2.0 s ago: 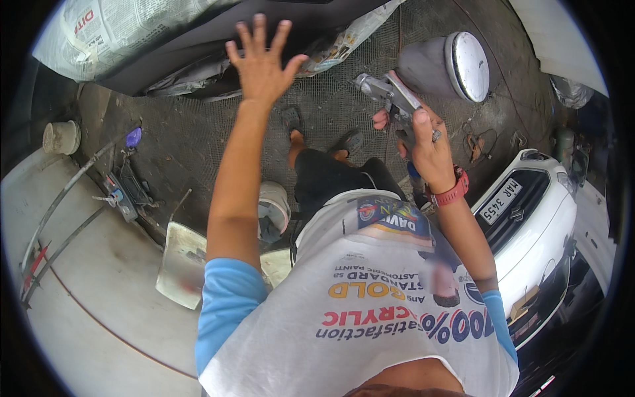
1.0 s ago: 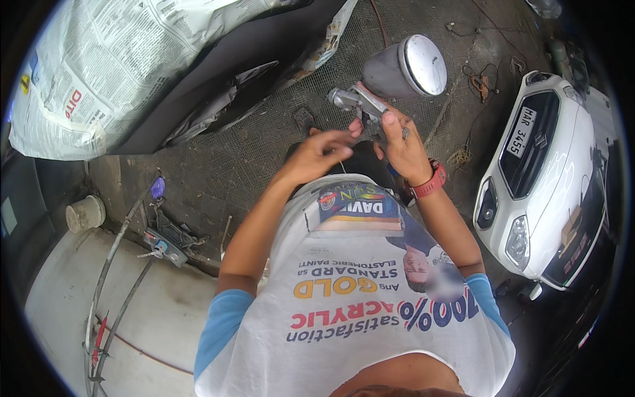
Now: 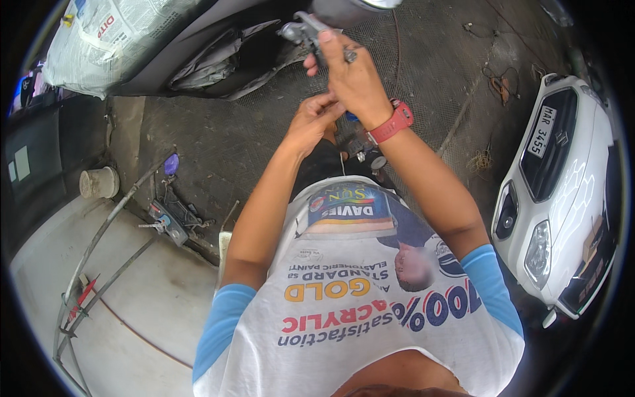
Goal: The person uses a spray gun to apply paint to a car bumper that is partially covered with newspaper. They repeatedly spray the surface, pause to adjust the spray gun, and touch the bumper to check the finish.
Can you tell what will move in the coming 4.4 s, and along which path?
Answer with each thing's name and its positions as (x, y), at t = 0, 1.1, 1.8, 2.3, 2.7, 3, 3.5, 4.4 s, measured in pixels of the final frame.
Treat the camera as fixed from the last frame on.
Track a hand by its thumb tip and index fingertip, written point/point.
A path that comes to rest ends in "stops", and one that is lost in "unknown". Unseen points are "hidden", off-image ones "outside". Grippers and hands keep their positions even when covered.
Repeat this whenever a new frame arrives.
metal spray gun with paint cup: (317, 30) (344, 1) outside outside outside outside (365, 40) (374, 46)
left hand: (344, 105)/(351, 98) (362, 83)/(370, 79) (319, 131)/(319, 123) (287, 161)/(283, 163) (292, 157)/(288, 158) (291, 158)/(294, 164) (299, 182)/(289, 180) (313, 192)/(296, 180)
right hand: (318, 34)/(308, 27) outside/(333, 15) outside outside outside outside (365, 48)/(361, 36) (381, 49)/(364, 48)

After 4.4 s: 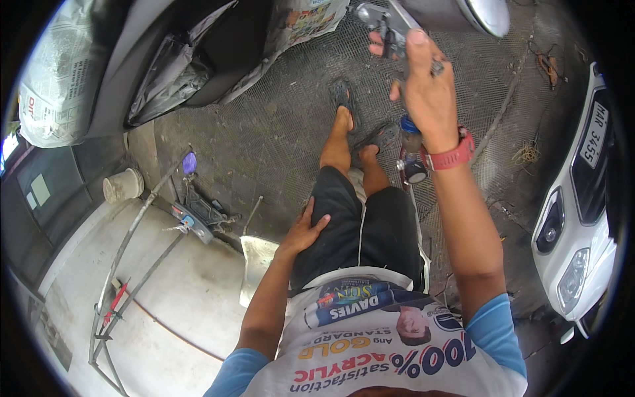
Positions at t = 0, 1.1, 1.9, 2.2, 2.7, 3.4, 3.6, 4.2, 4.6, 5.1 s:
metal spray gun with paint cup: (399, 20) (316, 20) (272, 20) (271, 19) (286, 13) (296, 10) (301, 10) (317, 6) (326, 26) (317, 35)
left hand: (329, 216)/(310, 196) (312, 88)/(318, 78) (270, 48)/(257, 32) (287, 29)/outside (297, 30)/outside (317, 26)/outside (324, 29)/outside (318, 16)/outside (304, 56)/(310, 26) (297, 40)/(305, 10)
right hand: (413, 26)/(381, 23) (311, 39)/(315, 12) (268, 35)/(264, 12) (275, 32)/(266, 6) (287, 24)/(277, 2) (299, 24)/(290, 6) (302, 24)/(293, 6) (328, 15)/(306, 7) (330, 36)/(320, 18) (330, 45)/(313, 24)

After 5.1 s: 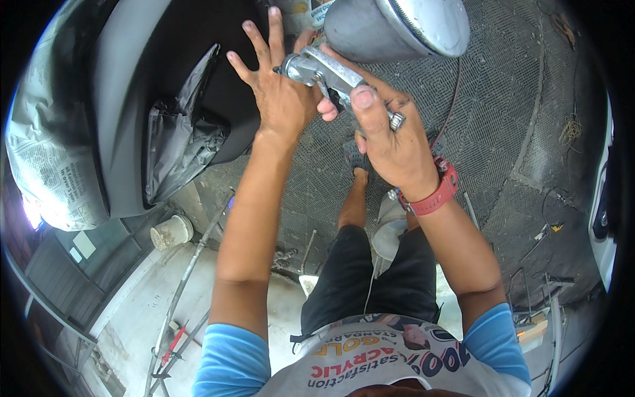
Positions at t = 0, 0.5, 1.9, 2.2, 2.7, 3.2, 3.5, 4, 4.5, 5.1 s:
metal spray gun with paint cup: (337, 71) (346, 68) (314, 90) (305, 112) (368, 93) (345, 119) (346, 116) (341, 130) (359, 153) (353, 149)
left hand: (313, 72)/(311, 32) (315, 61)/(311, 23) (280, 97)/(252, 51) (297, 117)/(269, 72) (338, 163)/(329, 128) (303, 105)/(305, 68) (303, 97)/(304, 55) (307, 133)/(294, 98) (385, 198)/(395, 185) (395, 200)/(398, 185)
right hand: (363, 87)/(326, 53) (360, 89)/(335, 56) (335, 112)/(305, 69) (314, 137)/(295, 104) (383, 110)/(356, 76) (356, 141)/(334, 103) (354, 140)/(334, 102) (357, 150)/(331, 108) (362, 177)/(344, 139) (354, 177)/(340, 140)

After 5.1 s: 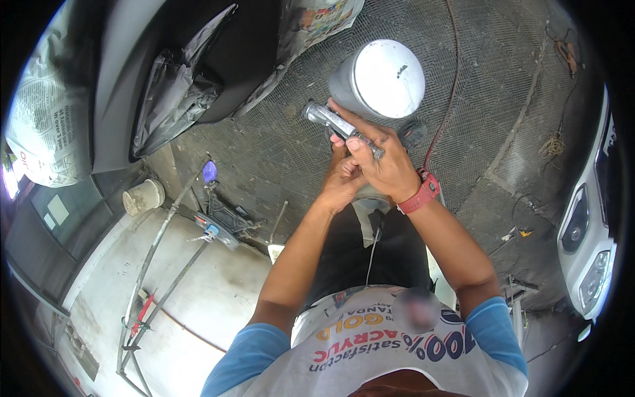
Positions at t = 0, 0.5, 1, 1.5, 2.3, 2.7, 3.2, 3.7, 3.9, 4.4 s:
metal spray gun with paint cup: (342, 119) (322, 111) (408, 40) (331, 54) (230, 70) outside (243, 42) outside hidden (89, 138)
left hand: (375, 173)/(378, 160) (359, 160)/(359, 145) (417, 129)/(421, 119) (394, 147)/(398, 133) (341, 214)/(338, 207) (352, 202)/(348, 192) (356, 216)/(353, 205) (351, 218)/(344, 207) (353, 215)/(346, 203) (348, 209)/(342, 198)
right hand: (344, 141)/(335, 107) (325, 131)/(310, 89) (425, 59)/(395, 28) (341, 63)/(316, 38) (227, 86)/(233, 61) outside (243, 63)/(253, 35) outside unknown

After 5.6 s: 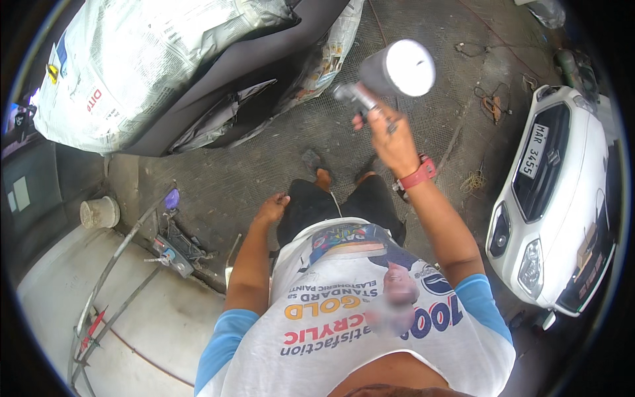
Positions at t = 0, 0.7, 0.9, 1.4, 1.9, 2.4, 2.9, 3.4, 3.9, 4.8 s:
metal spray gun with paint cup: (365, 96) (380, 77) (346, 106) (351, 94) (347, 82) (338, 70) (331, 66) (327, 63) (295, 66) (290, 119)
left hand: (289, 197)/(283, 195) (365, 218)/(363, 223) (384, 228)/(373, 228) (414, 238)/(397, 227) (413, 234)/(395, 223) (417, 227)/(398, 218) (431, 212)/(412, 211) unknown
right hand: (369, 109)/(359, 90) (389, 92)/(374, 70) (354, 118)/(338, 100) (354, 104)/(339, 85) (346, 75)/(324, 69) (336, 65)/(318, 64) (340, 77)/(322, 63) (336, 73)/(315, 60) (306, 80)/(289, 68) (296, 129)/(284, 113)

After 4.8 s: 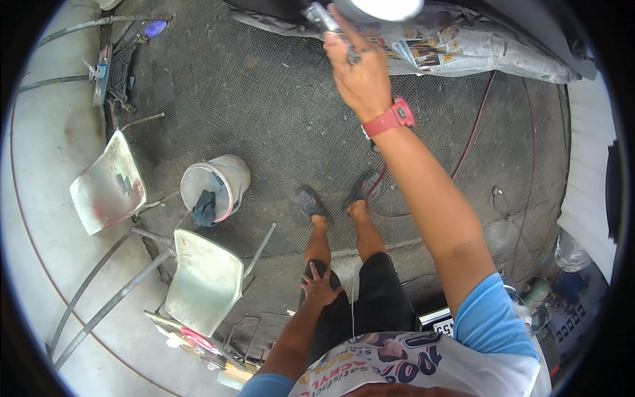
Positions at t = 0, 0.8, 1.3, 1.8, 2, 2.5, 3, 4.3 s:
metal spray gun with paint cup: (333, 22) (351, 64) (309, 65) (415, 106) (371, 96) (542, 115) (588, 139) (598, 117)
left hand: (343, 287)/(327, 266) (334, 286)/(319, 267) (332, 287)/(317, 269) (327, 286)/(313, 266) (324, 283)/(310, 263) (325, 274)/(309, 252) (346, 224)/(325, 220) (490, 191)/(479, 154)
right hand: (326, 36)/(335, 13) (337, 83)/(349, 59) (302, 76)/(313, 63) (395, 123)/(410, 98) (365, 114)/(372, 106) (544, 131)/(537, 105) (590, 145)/(581, 129) unknown

